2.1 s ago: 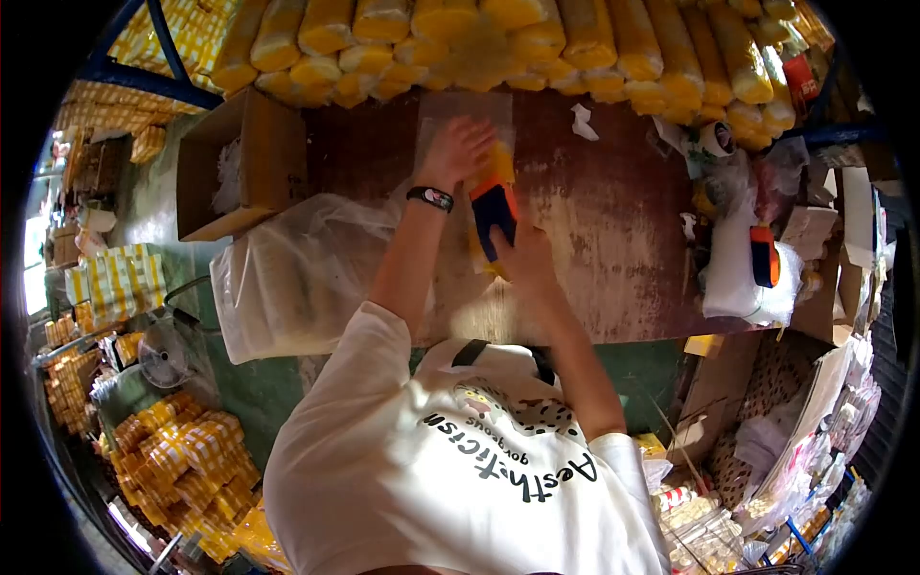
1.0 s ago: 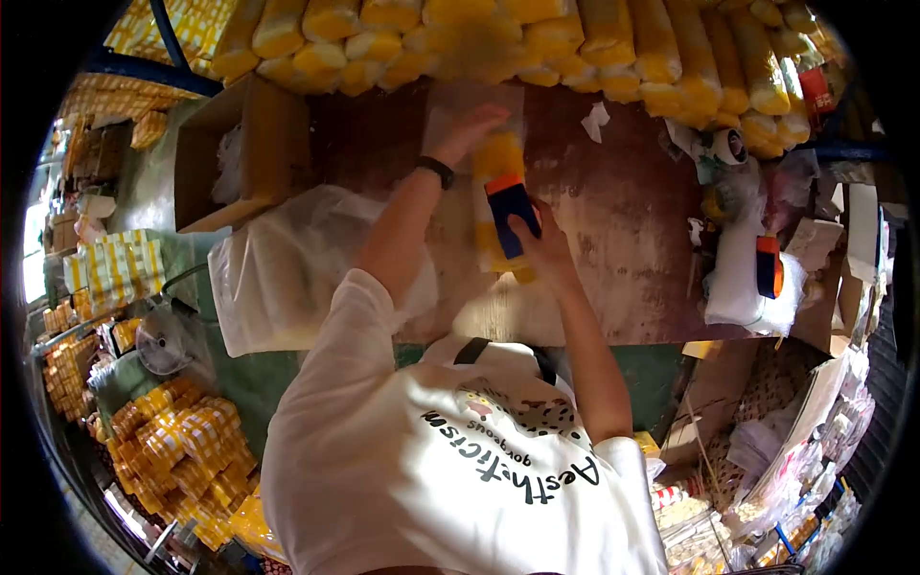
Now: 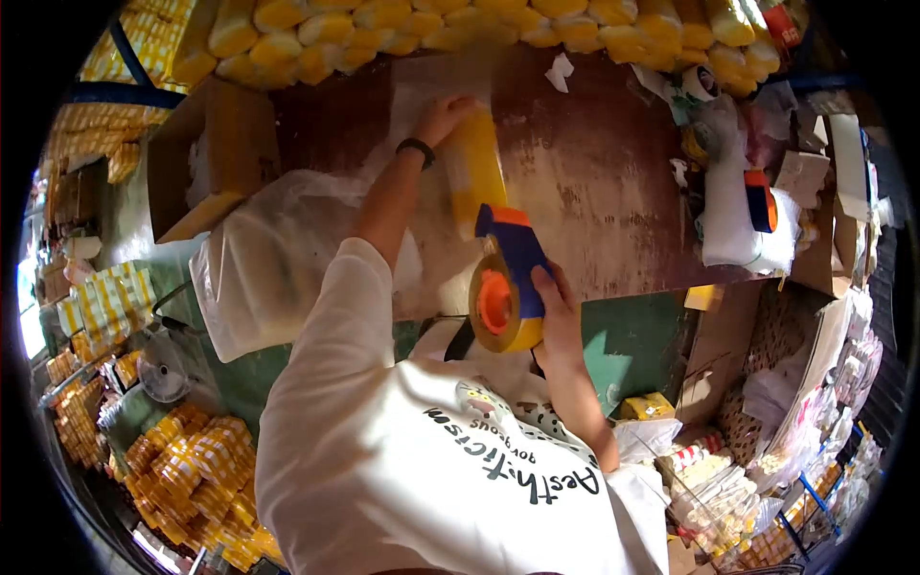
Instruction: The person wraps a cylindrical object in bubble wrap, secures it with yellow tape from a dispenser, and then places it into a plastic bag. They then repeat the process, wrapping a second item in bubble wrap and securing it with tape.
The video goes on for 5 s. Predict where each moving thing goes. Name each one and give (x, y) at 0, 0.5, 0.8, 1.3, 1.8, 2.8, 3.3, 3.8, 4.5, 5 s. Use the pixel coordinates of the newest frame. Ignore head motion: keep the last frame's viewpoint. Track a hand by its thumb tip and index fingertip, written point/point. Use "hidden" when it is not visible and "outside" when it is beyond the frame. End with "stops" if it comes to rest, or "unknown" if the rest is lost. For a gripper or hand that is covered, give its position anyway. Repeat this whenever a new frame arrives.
blue and orange tape dispenser with yellow tape: (512, 273) (523, 234) (507, 256) (500, 296) (498, 294) (560, 322) (589, 339) (573, 344) (538, 303) (568, 301)
yellow-taped wrapped cylinder: (476, 170) (466, 169) (468, 166) (467, 177) (469, 184) (493, 240) (524, 272) (485, 287) (468, 257) (442, 241)
left hand: (476, 105)/(472, 97) (494, 205)/(475, 169) (496, 207)/(472, 173) (461, 196)/(456, 174) (454, 198)/(473, 178) (514, 282)/(545, 244) (545, 321)/(588, 272) (496, 319)/(527, 265) (480, 271)/(485, 225) (400, 232)/(401, 201)
right hand: (538, 268)/(529, 260) (577, 197)/(542, 190) (564, 223)/(532, 219) (512, 300)/(518, 280) (503, 301)/(515, 282) (563, 339)/(577, 312) (597, 362)/(610, 325) (585, 362)/(600, 330) (544, 314)/(566, 296) (570, 306)/(586, 294)

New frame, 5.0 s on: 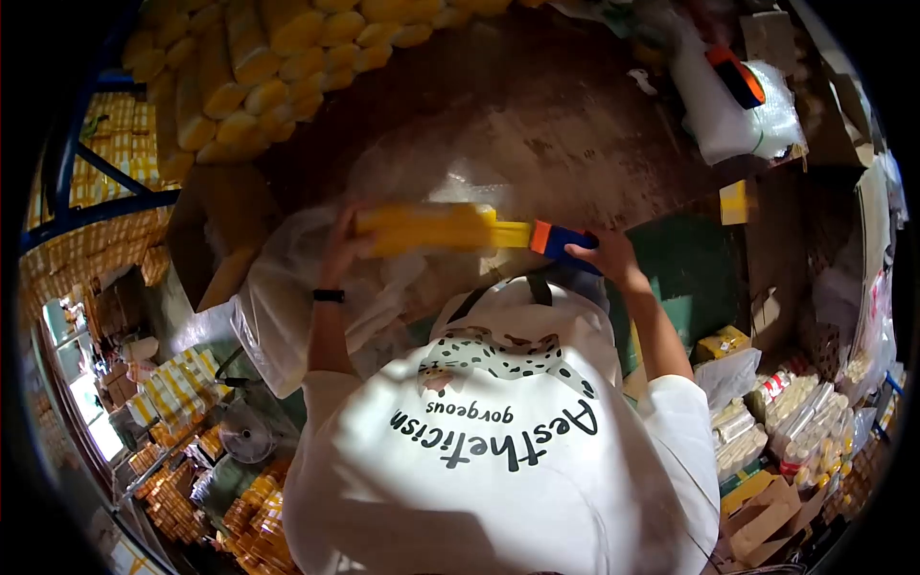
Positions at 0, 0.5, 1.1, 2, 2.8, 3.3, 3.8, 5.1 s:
blue and orange tape dispenser with yellow tape: (566, 246) (620, 250) (579, 242) (528, 210) (510, 251) (501, 211) (617, 252) (677, 237)
yellow-taped wrapped cylinder: (424, 229) (456, 224) (455, 219) (467, 196) (460, 203) (443, 203) (413, 224) outside
left hand: (378, 233)/(371, 206) (402, 203)/(400, 192) (488, 243)/(502, 207) (480, 230)/(455, 160) (440, 167)/(431, 159) (421, 172)/(410, 157) (372, 253)/(351, 220) outside
right hand: (568, 249)/(585, 233) (636, 258)/(650, 250) (589, 246)/(611, 240) (554, 207)/(585, 192) (540, 235)/(566, 229) (491, 150)/(502, 122) (633, 222)/(650, 228) (682, 234)/(682, 259)

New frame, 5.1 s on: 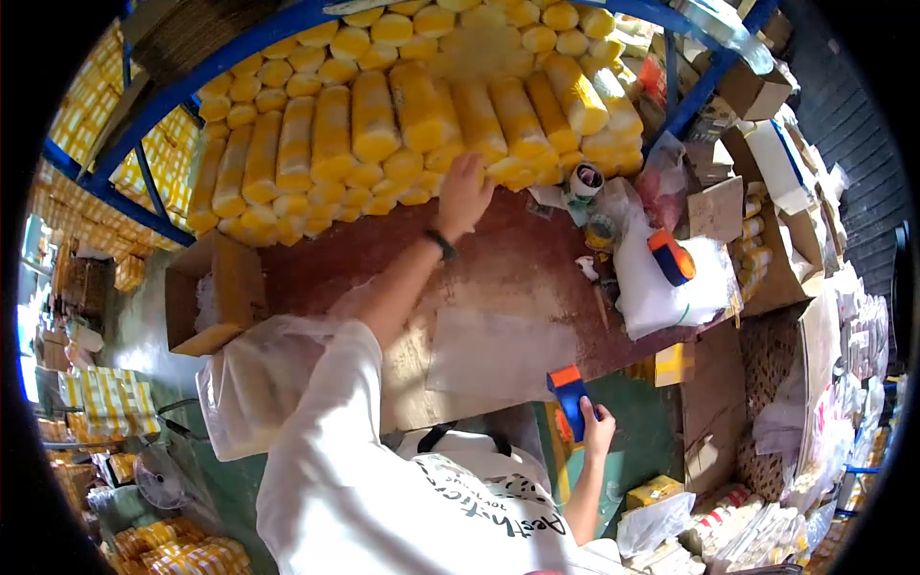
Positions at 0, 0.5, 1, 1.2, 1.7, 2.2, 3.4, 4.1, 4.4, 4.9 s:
blue and orange tape dispenser with yellow tape: (569, 401) (614, 339) (604, 300) (602, 310) (596, 306) (568, 303) (578, 295) stops
yellow-taped wrapped cylinder: (444, 118) (461, 100) (455, 101) (449, 129) stops
beige cylindrical pack with green lettering: hidden hidden hidden hidden hidden hidden hidden (289, 384) (411, 334) (556, 340)
clear bubble wrap sleeve: (500, 355) (500, 355) (500, 355) (500, 355) (500, 347) (474, 294) (474, 294) (474, 294) (474, 294) (528, 294)
large translucent plastic bag: (259, 381) (259, 381) (259, 381) (259, 381) (259, 381) (259, 381) (266, 397) (269, 394) (279, 388) (284, 391)
left hand: (487, 174)/(483, 161) (470, 137)/(465, 129) (467, 99)/(442, 94) (473, 149)/(452, 131) (528, 371)/(532, 346) (486, 352)/(486, 348) (255, 426)/(241, 421) (341, 416)/(328, 401) (400, 400)/(400, 391) (516, 339)/(497, 315)
right hand: (586, 398)/(586, 417) (633, 320)/(636, 336) (626, 279)/(628, 294) (622, 290)/(625, 303) (614, 288)/(616, 295) (565, 319)/(572, 305) (294, 363)/(297, 350) (327, 385)/(300, 361) (450, 360)/(439, 319) (562, 382)/(591, 347)

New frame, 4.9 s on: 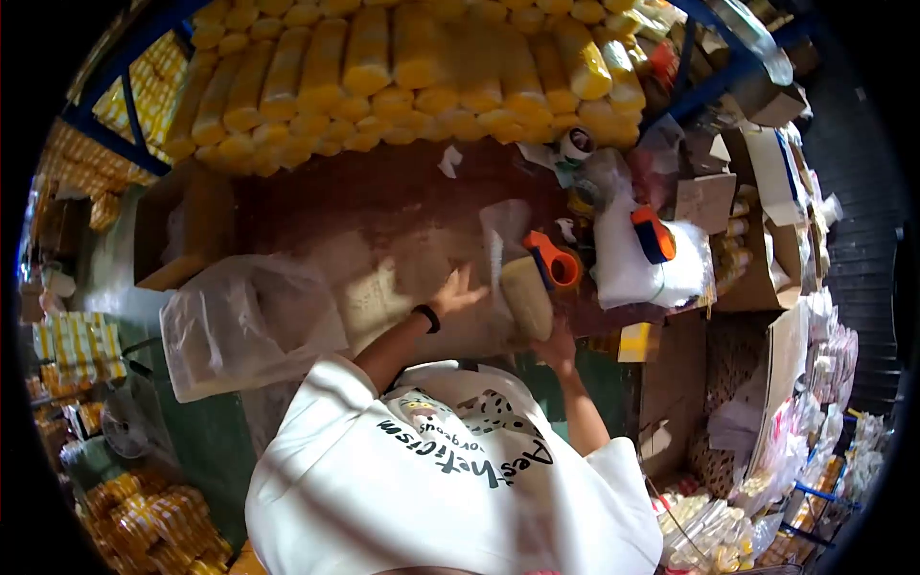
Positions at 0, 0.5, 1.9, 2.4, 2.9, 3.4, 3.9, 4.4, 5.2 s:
beige cylindrical pack with green lettering: (526, 298) (489, 266) (542, 278) (542, 278) (507, 245) (580, 348) (570, 361) (550, 379) (536, 343)
clear bubble wrap sleeve: (503, 247) (467, 227) (464, 299) (477, 286) (393, 241) (483, 273) (542, 221) (545, 226) (485, 264)
left hand: (486, 290)/(469, 264) (435, 252)/(438, 254) (462, 328)/(466, 324) (466, 295)/(461, 285) (353, 305)/(347, 296) (469, 273)/(458, 267) (538, 288)/(534, 276) (516, 327)/(532, 313) (495, 341)/(499, 328)
right hand: (528, 341)/(561, 310) (509, 309)/(523, 274) (471, 309)/(471, 308) (486, 271)/(478, 278) (515, 267)/(525, 234) (621, 342)/(567, 347) (576, 378)/(573, 340) (592, 312)/(598, 300) (554, 302)/(548, 304)

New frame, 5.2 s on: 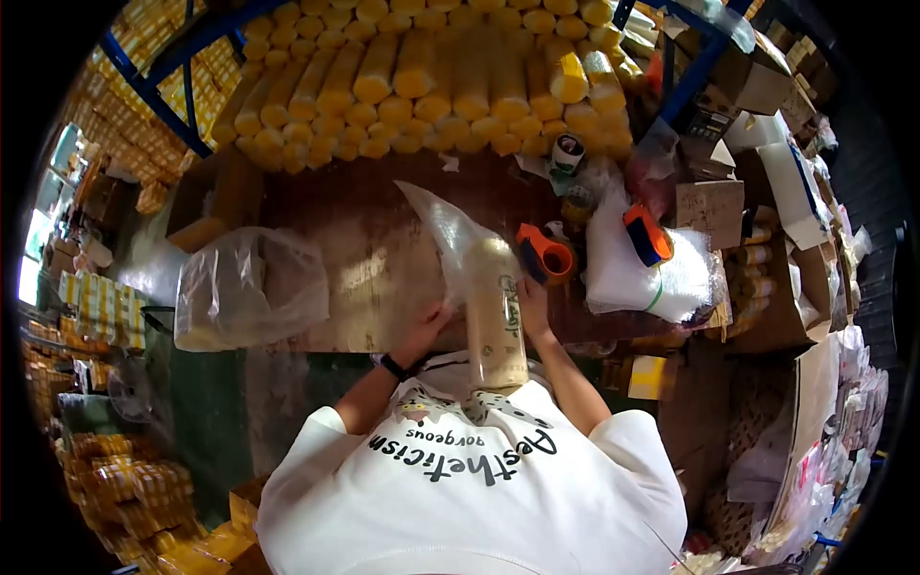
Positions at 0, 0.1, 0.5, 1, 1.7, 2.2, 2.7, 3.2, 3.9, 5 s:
beige cylindrical pack with green lettering: (494, 316) (490, 318) (496, 290) (484, 283) (478, 281) (487, 280) (490, 279) (490, 275) (434, 276) (437, 296)
clear bubble wrap sleeve: (460, 247) (477, 258) (494, 295) (480, 284) (475, 284) (496, 276) (496, 276) (496, 271) (443, 276) (439, 298)
left hand: (452, 310)/(461, 302) (453, 322)/(461, 314) (461, 300)/(476, 307) (432, 285)/(439, 295) (451, 251)/(446, 249) (452, 276)/(463, 250) (445, 251)/(449, 230) (421, 260)/(425, 258) (386, 280)/(382, 274) (398, 307)/(400, 302)
right hand: (519, 279)/(515, 285) (522, 304)/(518, 308) (535, 281)/(525, 291) (509, 294)/(520, 261) (490, 318)/(492, 297) (505, 271)/(500, 261) (535, 259)/(530, 256) (557, 261)/(549, 260) (517, 259)/(517, 241) (485, 298)/(479, 291)

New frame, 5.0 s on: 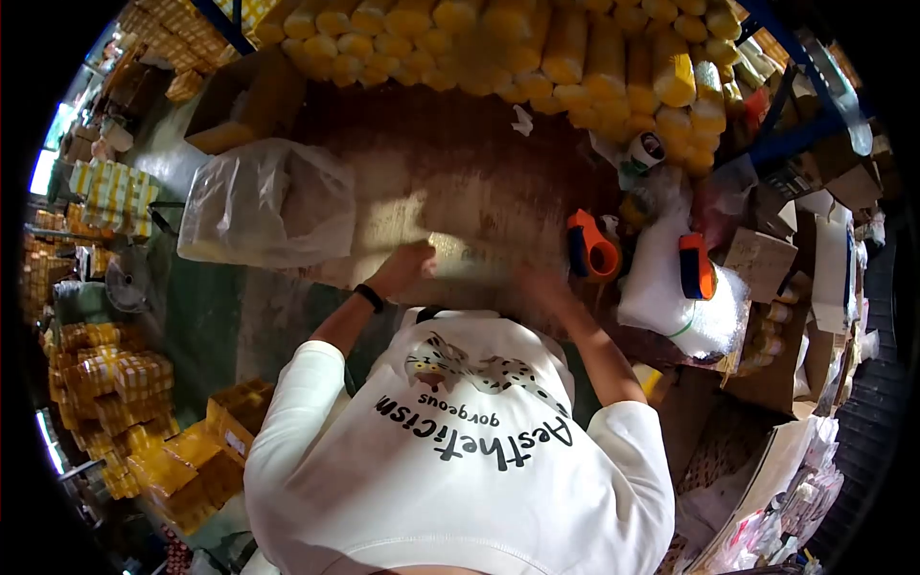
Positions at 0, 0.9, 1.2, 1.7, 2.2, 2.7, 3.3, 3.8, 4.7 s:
blue and orange tape dispenser with yellow tape: (591, 247) (591, 247) (591, 247) (594, 238) (492, 206) (471, 222) (471, 225) (480, 241) (450, 188)
beige cylindrical pack with green lettering: (474, 267) (481, 237) (462, 235) (439, 225) (426, 218) (417, 223) (416, 229) (416, 234) (440, 187)
clear bubble wrap sleeve: (474, 267) (479, 230) (467, 230) (442, 222) (429, 216) (420, 220) (419, 226) (420, 231) (445, 180)
left hand: (428, 264)/(431, 259) (511, 255)/(505, 237) (483, 239)/(465, 193) (460, 229)/(466, 204) (444, 228)/(453, 214) (444, 208)/(446, 206) (437, 233)/(444, 206) (440, 239)/(456, 208) (438, 210)/(429, 161)
right hand: (523, 282)/(519, 273) (525, 264)/(529, 265) (457, 290)/(459, 288) (574, 250)/(602, 244) (515, 218)/(510, 218) (487, 227)/(503, 236) (488, 228)/(497, 241) (494, 242)/(512, 251) (451, 195)/(468, 207)

